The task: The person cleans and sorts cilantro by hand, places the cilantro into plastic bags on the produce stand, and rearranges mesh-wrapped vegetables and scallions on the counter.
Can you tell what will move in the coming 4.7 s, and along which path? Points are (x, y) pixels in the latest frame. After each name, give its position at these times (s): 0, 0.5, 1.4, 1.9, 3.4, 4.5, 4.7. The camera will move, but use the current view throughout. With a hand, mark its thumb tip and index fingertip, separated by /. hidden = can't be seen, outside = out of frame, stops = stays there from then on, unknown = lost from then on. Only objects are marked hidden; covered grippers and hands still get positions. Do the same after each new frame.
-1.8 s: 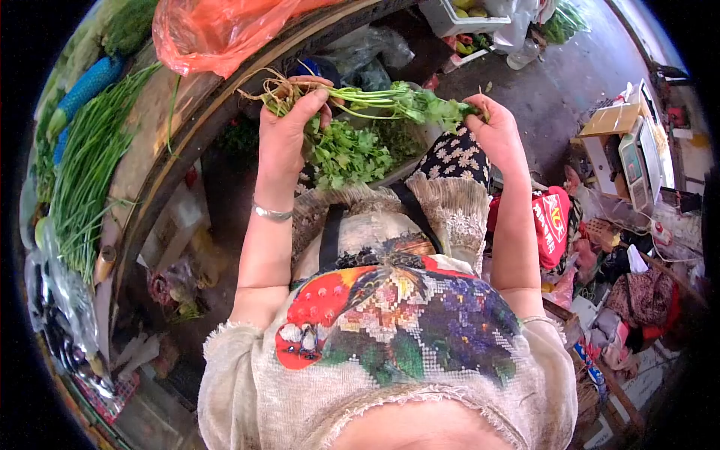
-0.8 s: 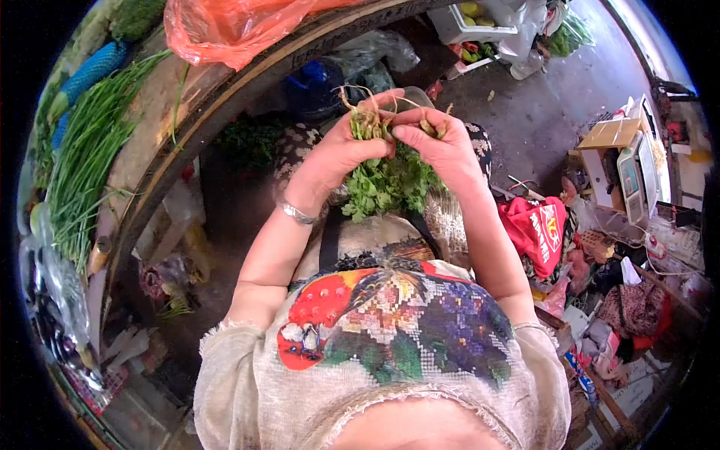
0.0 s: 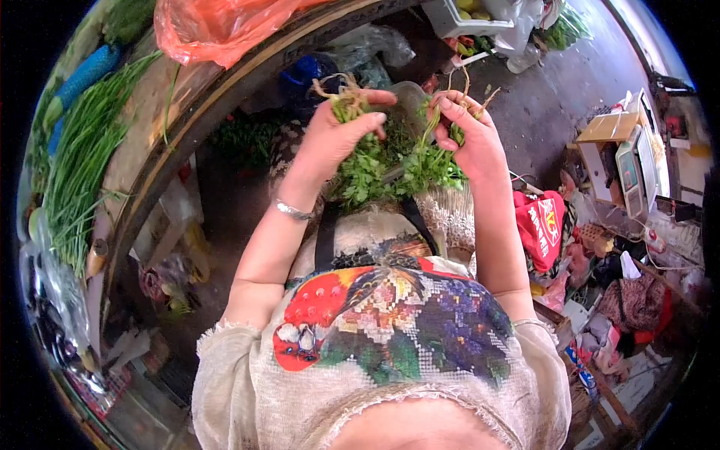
small bunch of cilantro with roots: (439, 152) (434, 152) (442, 134) (434, 144) (438, 161) (413, 155) (425, 144)
left hand: (384, 118)/(390, 102) (393, 118)/(392, 100) (381, 113)/(381, 107) (410, 152)/(411, 140) (383, 131)/(382, 127) (387, 151)/(399, 101) (370, 129)/(386, 104)
right hand: (448, 101)/(436, 102) (429, 105)/(420, 100) (480, 94)/(468, 96) (449, 112)/(437, 116) (424, 130)/(407, 122) (382, 128)/(377, 117) (417, 103)/(418, 102)

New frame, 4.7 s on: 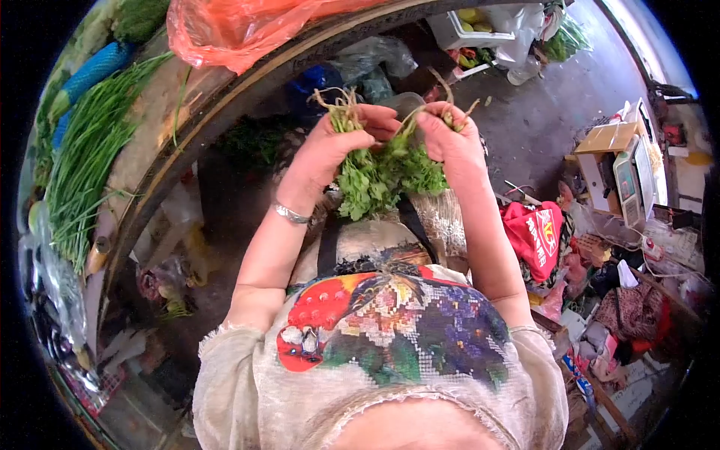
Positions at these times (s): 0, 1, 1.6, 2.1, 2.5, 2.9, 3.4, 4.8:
bunch of cilantro with roots: (360, 161) (358, 167) (367, 172) (341, 155) (358, 155) (368, 156) (379, 166) (367, 163)
small bunch of cilantro with roots: (428, 155) (442, 152) (432, 155) (469, 135) (427, 174) (425, 176) (437, 165) (429, 173)
left hand: (375, 139)/(391, 115) (392, 139)/(388, 134) (402, 144)/(402, 134) (367, 116)/(367, 110) (374, 118)/(381, 100) (373, 120)/(385, 94) (400, 135)/(401, 124) (390, 124)/(391, 119)
right hand: (421, 115)/(422, 114) (427, 120)/(426, 118) (427, 111)/(420, 113) (506, 96)/(495, 99) (398, 145)/(397, 130) (397, 140)/(401, 131) (417, 122)/(417, 115) (397, 140)/(402, 135)

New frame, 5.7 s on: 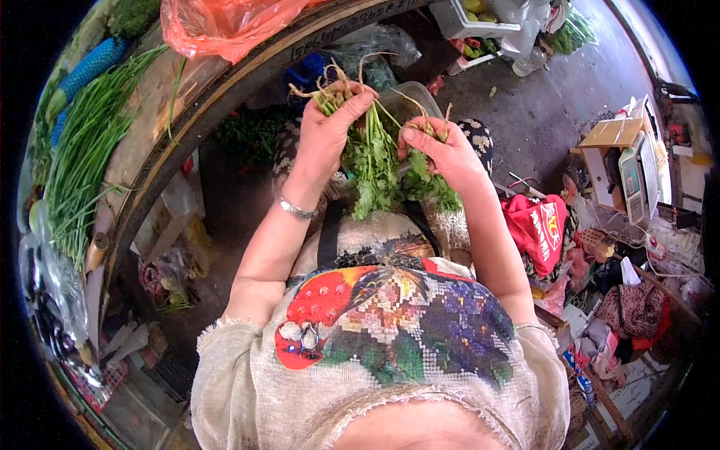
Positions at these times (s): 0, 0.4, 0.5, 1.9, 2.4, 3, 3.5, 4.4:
bunch of cilantro with roots: (366, 146) (351, 126) (354, 126) (381, 153) (363, 131) (363, 145) (358, 144) (364, 142)
small bunch of cilantro with roots: (428, 169) (441, 171) (441, 171) (435, 164) (444, 166) (426, 155) (418, 150) (429, 150)
left hand: (365, 92)/(368, 92) (340, 75)/(338, 76) (344, 77)/(341, 78) (379, 107)/(375, 106) (364, 88)/(357, 90) (380, 102)/(371, 106) (387, 107)/(380, 107) (378, 118)/(374, 113)
right hand: (404, 131)/(403, 138) (424, 133)/(418, 135) (422, 136)/(416, 132) (403, 132)/(398, 133) (425, 139)/(420, 129) (398, 126)/(400, 111) (393, 128)/(396, 121) (397, 132)/(399, 104)

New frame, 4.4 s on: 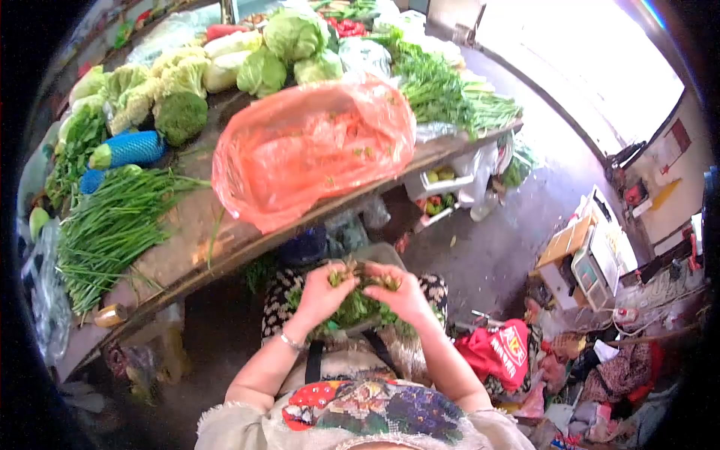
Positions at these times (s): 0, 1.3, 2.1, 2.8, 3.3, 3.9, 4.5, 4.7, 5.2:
bunch of cilantro with roots: (343, 298) (328, 295) (343, 304) (340, 302) (340, 303) (340, 306) (335, 303) (336, 303) (334, 293)
small bunch of cilantro with roots: (391, 304) (409, 289) (394, 316) (385, 315) (388, 316) (383, 314) (388, 319) (390, 320) (401, 320)
left hand: (354, 281)/(351, 277) (334, 270)/(342, 265) (358, 276)/(362, 264) (355, 270)/(350, 269) (354, 272)/(351, 272) (355, 273)/(350, 269) (348, 268)/(342, 269) (349, 268)/(344, 268) (333, 253)/(329, 257)
right hand: (368, 291)/(370, 270) (413, 259)/(411, 255) (371, 292)/(371, 284) (359, 293)/(363, 284) (364, 293)/(365, 288) (356, 300)/(360, 293) (365, 299)/(362, 302) (372, 299)/(368, 301) (386, 302)/(384, 303)

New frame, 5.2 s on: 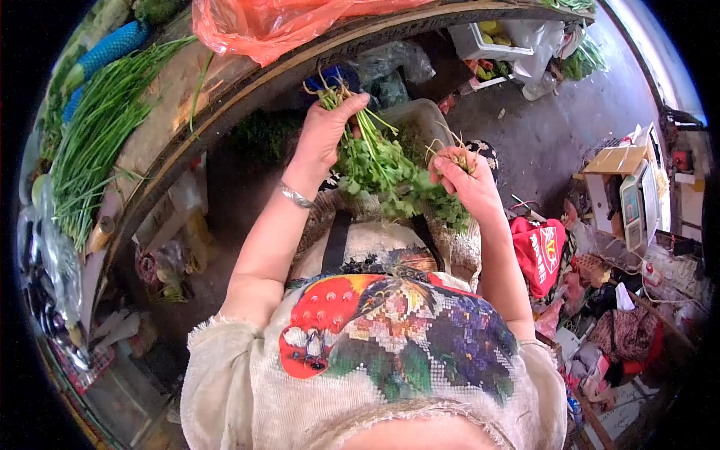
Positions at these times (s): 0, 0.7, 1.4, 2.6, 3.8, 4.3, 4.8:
bunch of cilantro with roots: (366, 148) (372, 145) (362, 148) (377, 167) (352, 141) (371, 161) (367, 164)
small bunch of cilantro with roots: (450, 191) (450, 180) (454, 163) (425, 172) (447, 165) (451, 168) (450, 173)
left hand: (367, 97)/(360, 103) (381, 101)/(374, 107) (379, 114)/(374, 114) (411, 147)/(400, 90) (386, 118)/(388, 113) (410, 129)/(408, 126) (407, 132)/(406, 132)
right hand: (433, 165)/(430, 166) (420, 150)/(423, 143) (426, 129)/(424, 113) (400, 138)/(401, 122) (452, 114)/(450, 116) (439, 121)/(438, 121) (428, 133)/(428, 127)

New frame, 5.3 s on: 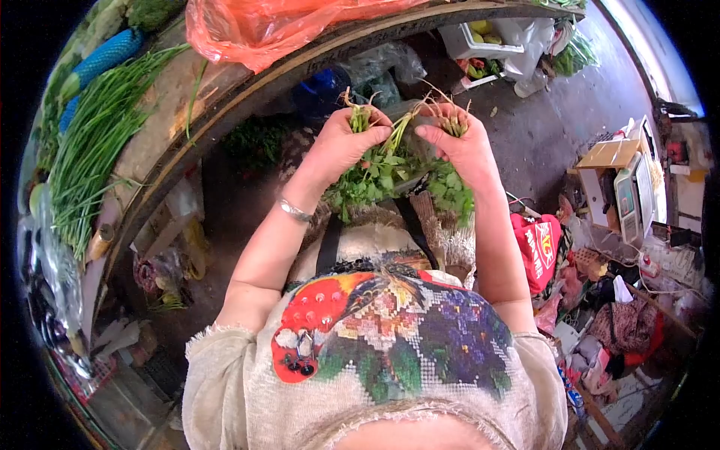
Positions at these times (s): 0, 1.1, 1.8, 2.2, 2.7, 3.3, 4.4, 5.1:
bunch of cilantro with roots: (356, 163) (358, 164) (371, 179) (360, 162) (372, 174) (372, 172) (369, 159) (369, 158)
small bunch of cilantro with roots: (448, 169) (456, 157) (425, 179) (450, 169) (441, 172) (434, 179) stops
left hand: (390, 131)/(388, 130) (389, 139)/(383, 139) (405, 168)/(413, 125) (388, 135)/(395, 131) (408, 157)/(406, 151) (407, 138)/(405, 140) (406, 127)/(402, 120) (401, 121)/(395, 116)
right hand: (422, 128)/(425, 123) (471, 105)/(471, 106) (396, 149)/(393, 136) (455, 118)/(452, 119) (438, 122)/(440, 123) (425, 133)/(422, 133) (406, 142)/(409, 137) (405, 137)/(402, 132)

